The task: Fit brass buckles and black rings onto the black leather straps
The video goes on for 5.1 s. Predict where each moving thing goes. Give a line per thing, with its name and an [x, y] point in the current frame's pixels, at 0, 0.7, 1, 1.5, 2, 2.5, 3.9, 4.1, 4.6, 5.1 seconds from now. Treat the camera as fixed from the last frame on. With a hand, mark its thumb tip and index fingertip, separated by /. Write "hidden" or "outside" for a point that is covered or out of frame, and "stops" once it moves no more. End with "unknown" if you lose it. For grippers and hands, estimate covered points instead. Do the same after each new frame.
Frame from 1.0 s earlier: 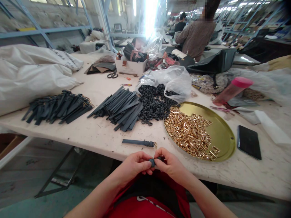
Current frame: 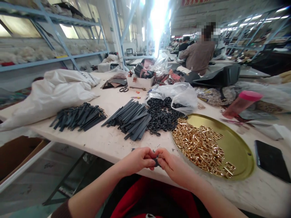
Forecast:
black leather strap with brass buckle: [156, 162] [146, 147] [144, 151] stops
black leather strap: hidden hidden [126, 124] [143, 164] [152, 151] [160, 161] [155, 146] [157, 152] [159, 160] [157, 158]
brass buckle: hidden hidden hidden hidden hidden hidden [162, 148] [165, 152] [164, 151] [158, 161]
small black ring: hidden hidden hidden hidden [160, 144] [167, 152] hidden hidden hidden hidden
left hand: [154, 164]/[156, 161] [135, 132]/[134, 133] [130, 121]/[127, 123] [151, 151]/[153, 143] [154, 149]/[153, 153] [161, 163]/[162, 159] [162, 148]/[159, 152] [164, 154]/[162, 158] [157, 163]/[159, 170] [159, 159]/[158, 165]
right hand: [158, 160]/[155, 157] [157, 147]/[157, 148] [163, 137]/[161, 136] [159, 135]/[157, 133] [161, 141]/[161, 142] [164, 153]/[164, 150] [166, 148]/[164, 145] [166, 157]/[165, 143] [166, 154]/[164, 150] [162, 154]/[160, 157]

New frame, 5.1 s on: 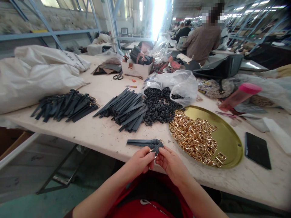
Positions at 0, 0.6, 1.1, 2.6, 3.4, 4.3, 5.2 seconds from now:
black leather strap: [153, 152] [156, 158] [156, 149] [157, 156] [154, 153] [157, 166] [157, 159]
brass buckle: [154, 154] [152, 159] [150, 149] hidden [154, 153] [166, 160] [167, 156]
left hand: [156, 153]/[154, 159] [153, 160]/[152, 168] [156, 152]/[152, 154] [155, 157]/[153, 164] [154, 153]/[152, 149] [158, 168]/[160, 166] [159, 163]/[160, 162]
right hand: [159, 148]/[156, 150] [155, 160]/[154, 159] [155, 153]/[153, 154] [161, 151]/[159, 153] [158, 150]/[154, 153] [161, 160]/[160, 157] [160, 156]/[161, 157]

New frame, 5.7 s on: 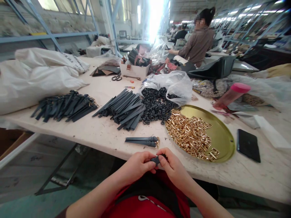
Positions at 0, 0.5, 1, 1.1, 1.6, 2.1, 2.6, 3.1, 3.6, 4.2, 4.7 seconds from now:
black leather strap: [155, 160] [155, 166] [153, 151] [150, 144] [143, 145] [140, 145] stops
black leather strap: hidden hidden hidden hidden hidden hidden [131, 145] [139, 152] [148, 148] [140, 166] [149, 154]
brass buckle: [164, 157] hidden hidden hidden hidden [160, 148] stops
small black ring: hidden hidden hidden hidden hidden hidden hidden [156, 127] [162, 136] [156, 142] [151, 153]
left hand: [156, 165]/[159, 164] [157, 170]/[160, 161] [153, 155]/[155, 144] [148, 143]/[149, 137] [130, 118]/[129, 119] [131, 120]/[132, 118] [134, 140]/[140, 143] [141, 153]/[148, 146] [148, 149]/[151, 155] [144, 157]/[148, 163] [150, 155]/[152, 163]
right hand: [160, 156]/[157, 156] [158, 163]/[155, 166] [156, 152]/[153, 151] [155, 148]/[154, 146] [154, 145]/[156, 138] [160, 131]/[159, 127] [148, 122]/[148, 123] [157, 125]/[157, 125] [163, 133]/[163, 134] [158, 141]/[157, 140] [153, 151]/[150, 149]

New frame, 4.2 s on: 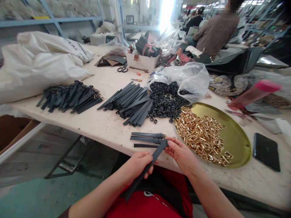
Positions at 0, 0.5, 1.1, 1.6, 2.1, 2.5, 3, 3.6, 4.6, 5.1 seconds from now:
black leather strap: [148, 166] [159, 154] [158, 141] [158, 139] [157, 140] [158, 144] [153, 146] [154, 146] [158, 150] [161, 151]
brass buckle: hidden hidden hidden [177, 124] [167, 137] [168, 141] [163, 148] [164, 150] [163, 154] [164, 148]
small black ring: [166, 142] [161, 153] hidden hidden hidden hidden hidden hidden hidden hidden
left hand: [153, 156]/[156, 164] [160, 155]/[161, 165] [161, 140]/[160, 146] [161, 138]/[160, 144] [166, 140]/[162, 144] [167, 144]/[164, 148] [163, 144]/[160, 149] [162, 147]/[161, 150] [163, 153]/[162, 157] [162, 154]/[161, 162]
right hand: [168, 141]/[166, 139] [163, 152]/[159, 149] [178, 129]/[176, 129] [179, 124]/[179, 127] [169, 140]/[166, 134] [169, 144]/[164, 148] [166, 149]/[162, 147] [163, 154]/[162, 145] [166, 150]/[164, 153] [166, 149]/[165, 146]

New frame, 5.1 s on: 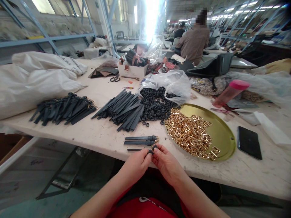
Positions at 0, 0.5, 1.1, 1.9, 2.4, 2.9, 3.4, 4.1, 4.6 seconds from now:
black leather strap: [151, 151] [153, 151] [152, 152] [138, 135] [149, 145] [153, 152] [151, 151] [154, 165] [155, 169]
brass buckle: [153, 148] [150, 153] [149, 153] hidden hidden [152, 153] [156, 144] [164, 162] [164, 166]
small black ring: hidden hidden hidden [146, 126] [152, 143] hidden hidden hidden hidden
left hand: [152, 154]/[152, 163] [154, 155]/[154, 161] [154, 155]/[149, 162] [140, 134]/[141, 139] [150, 148]/[150, 150] [151, 153]/[150, 148] [152, 152]/[151, 152] [157, 169]/[158, 164] [155, 172]/[153, 180]
right hand: [155, 149]/[155, 147] [155, 150]/[154, 156] [154, 153]/[155, 153] [145, 125]/[146, 128] [153, 144]/[153, 142] [157, 147]/[152, 150] [154, 147]/[153, 151] [158, 163]/[156, 164] [159, 167]/[157, 166]

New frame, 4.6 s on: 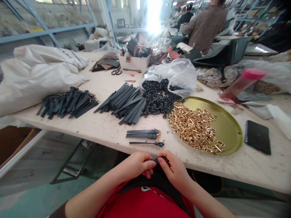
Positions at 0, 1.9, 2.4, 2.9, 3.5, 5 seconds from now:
black leather strap with brass buckle: [143, 131] [47, 94] hidden hidden hidden hidden
black leather strap with brass buckle: [142, 136] [48, 95] hidden hidden hidden hidden
black leather strap: [146, 144] [48, 95] hidden hidden hidden hidden
black leather strap: [156, 161] [47, 94] hidden hidden hidden hidden
black leather strap: hidden hidden hidden hidden [137, 130] [148, 127]
left hand: [155, 164]/[153, 171] [58, 92]/[55, 93] [73, 92]/[72, 89] [114, 90]/[113, 91] [141, 125]/[146, 122] [149, 126]/[152, 130]

